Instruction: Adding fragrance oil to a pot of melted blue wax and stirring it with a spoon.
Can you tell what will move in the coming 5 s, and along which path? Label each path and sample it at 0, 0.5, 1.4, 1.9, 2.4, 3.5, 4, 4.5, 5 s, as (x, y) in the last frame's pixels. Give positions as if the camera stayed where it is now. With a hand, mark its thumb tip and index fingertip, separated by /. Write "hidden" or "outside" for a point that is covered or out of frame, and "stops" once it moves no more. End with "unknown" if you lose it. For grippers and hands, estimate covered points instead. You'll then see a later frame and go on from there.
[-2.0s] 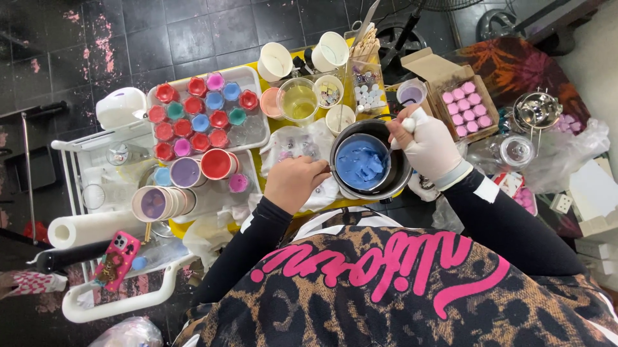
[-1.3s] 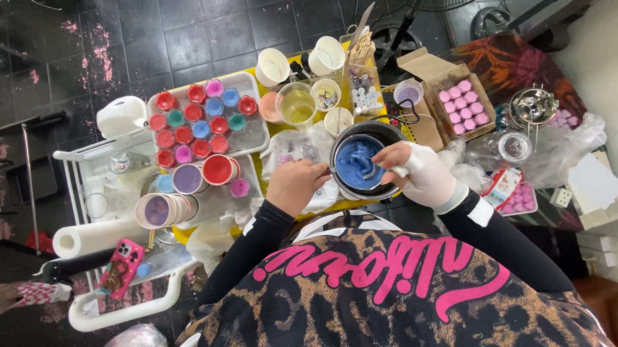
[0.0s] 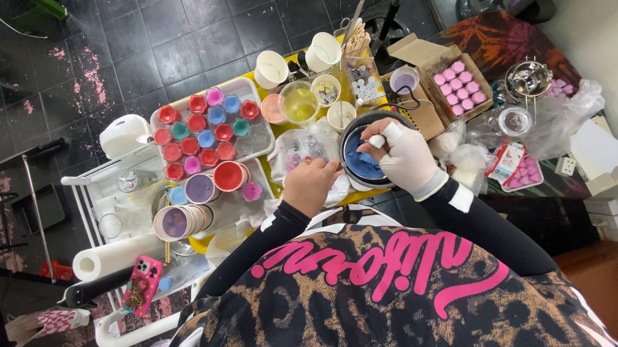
metal spoon with white handle: (372, 142) (367, 163) (408, 142) (383, 156) (407, 141) (387, 158) (403, 147) (382, 136) (373, 148)
right hand: (368, 143)/(368, 138) (359, 170)/(360, 160) (411, 137)/(415, 125) (375, 162)/(373, 157) (402, 138)/(404, 131) (377, 160)/(367, 151) (392, 144)/(399, 139) (365, 124)/(377, 134) (353, 146)/(364, 147)

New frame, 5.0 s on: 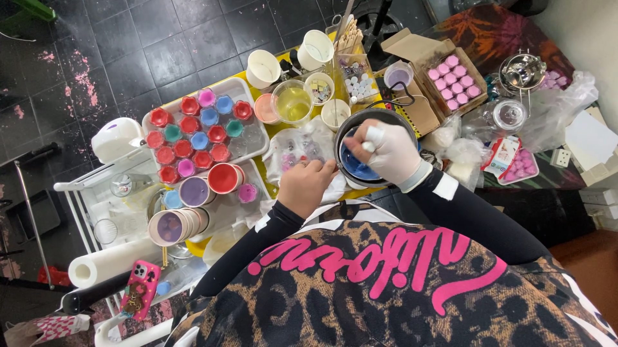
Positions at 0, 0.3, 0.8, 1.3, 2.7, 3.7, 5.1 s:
metal spoon with white handle: (367, 147) (376, 133) (355, 143) (355, 160) (362, 162) (379, 151) (396, 149)
small wooden-handled pot of blue wax: (357, 159) (361, 155) (354, 165) (357, 140) (358, 145) (361, 153) (362, 154)
right hand: (347, 145)/(358, 146) (358, 120)/(368, 130) (339, 136)/(350, 141) (336, 166)/(344, 161) (346, 168)/(348, 165) (382, 149)/(373, 153) (382, 154)/(391, 154)

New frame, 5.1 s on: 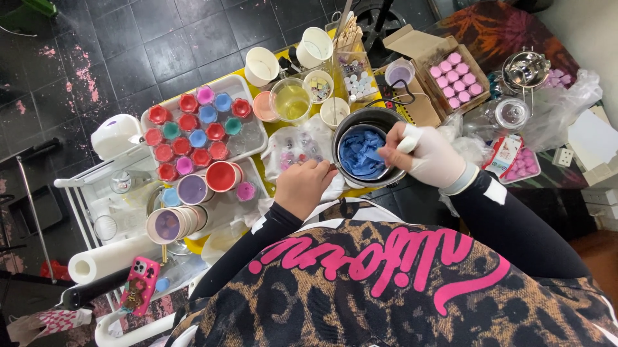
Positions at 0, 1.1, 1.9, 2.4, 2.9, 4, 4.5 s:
metal spoon with white handle: (398, 148) (397, 141) (400, 123) (403, 134) (384, 134) (378, 147) (400, 133)
right hand: (383, 153)/(392, 153) (407, 150)/(404, 146) (397, 125)/(403, 117) (396, 132)/(406, 127) (375, 134)/(377, 130) (385, 147)/(371, 148) (409, 138)/(402, 132)

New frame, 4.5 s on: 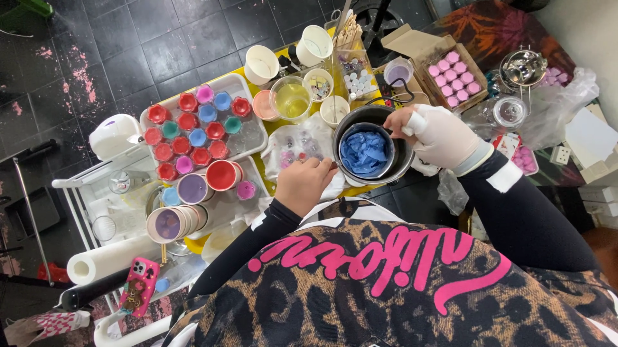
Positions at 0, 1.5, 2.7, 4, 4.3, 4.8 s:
metal spoon with white handle: (398, 130) (402, 143) (452, 113) (429, 135) (427, 152) (423, 150)
right hand: (407, 136)/(399, 129) (395, 146)/(404, 137) (473, 105)/(490, 94) (456, 129)/(472, 123) (448, 155)/(465, 150) (431, 151)/(446, 146)

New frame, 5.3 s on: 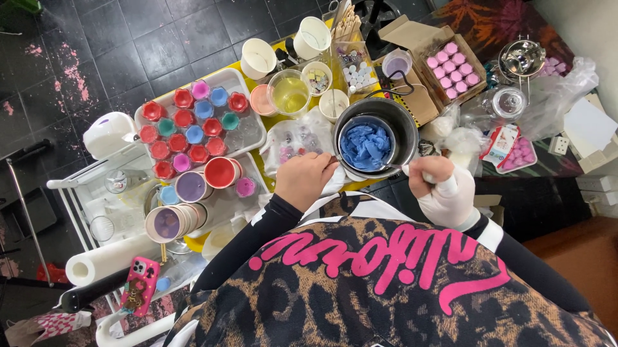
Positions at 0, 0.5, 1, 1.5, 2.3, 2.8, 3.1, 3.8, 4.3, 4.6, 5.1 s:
metal spoon with white handle: (409, 170) (407, 128) (410, 153) (416, 156) (408, 141) (431, 137) (413, 129) (389, 131) (391, 131) (396, 129) (405, 132)
left hand: (337, 165)/(327, 164) (337, 165)/(328, 165) (337, 166)/(328, 165) (336, 165)/(327, 165) (334, 166)/(325, 166) (336, 166)/(327, 165) (339, 167)/(328, 157) (376, 141)/(372, 134) (368, 146)/(366, 142) (365, 147)/(362, 144) (349, 135)/(352, 132)
right hand: (412, 170)/(419, 165) (420, 133)/(434, 128) (425, 166)/(450, 164) (440, 168)/(463, 166) (422, 132)/(438, 126) (444, 128)/(466, 124) (425, 120)/(447, 109) (390, 127)/(406, 117) (397, 126)/(412, 118) (404, 123)/(421, 114) (416, 125)/(433, 116)

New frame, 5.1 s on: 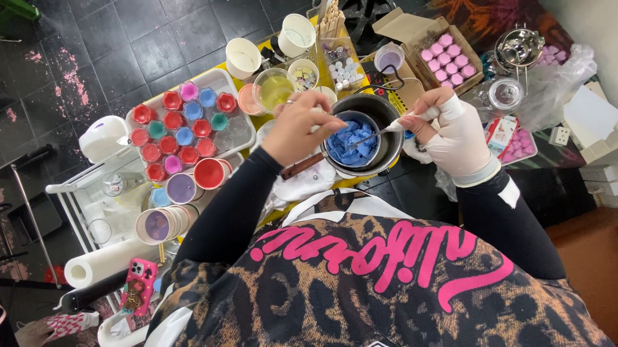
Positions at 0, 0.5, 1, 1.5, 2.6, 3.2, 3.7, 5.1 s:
metal spoon with white handle: (392, 127) (397, 129) (399, 129) (401, 130) (396, 129) (380, 124) (389, 125) (323, 119)
left hand: (337, 132)/(341, 130) (312, 137)/(327, 145) (314, 131)/(325, 135) (330, 136)/(329, 83) (262, 131)/(288, 113) (266, 210)/(261, 204) (266, 205)/(264, 207) (313, 172)/(304, 166)
right hand: (403, 121)/(419, 110) (410, 122)/(425, 112) (413, 120)/(428, 112) (413, 121)/(428, 113) (403, 119)/(415, 106) (381, 111)/(389, 100) (394, 111)/(405, 102) (317, 126)/(317, 114)

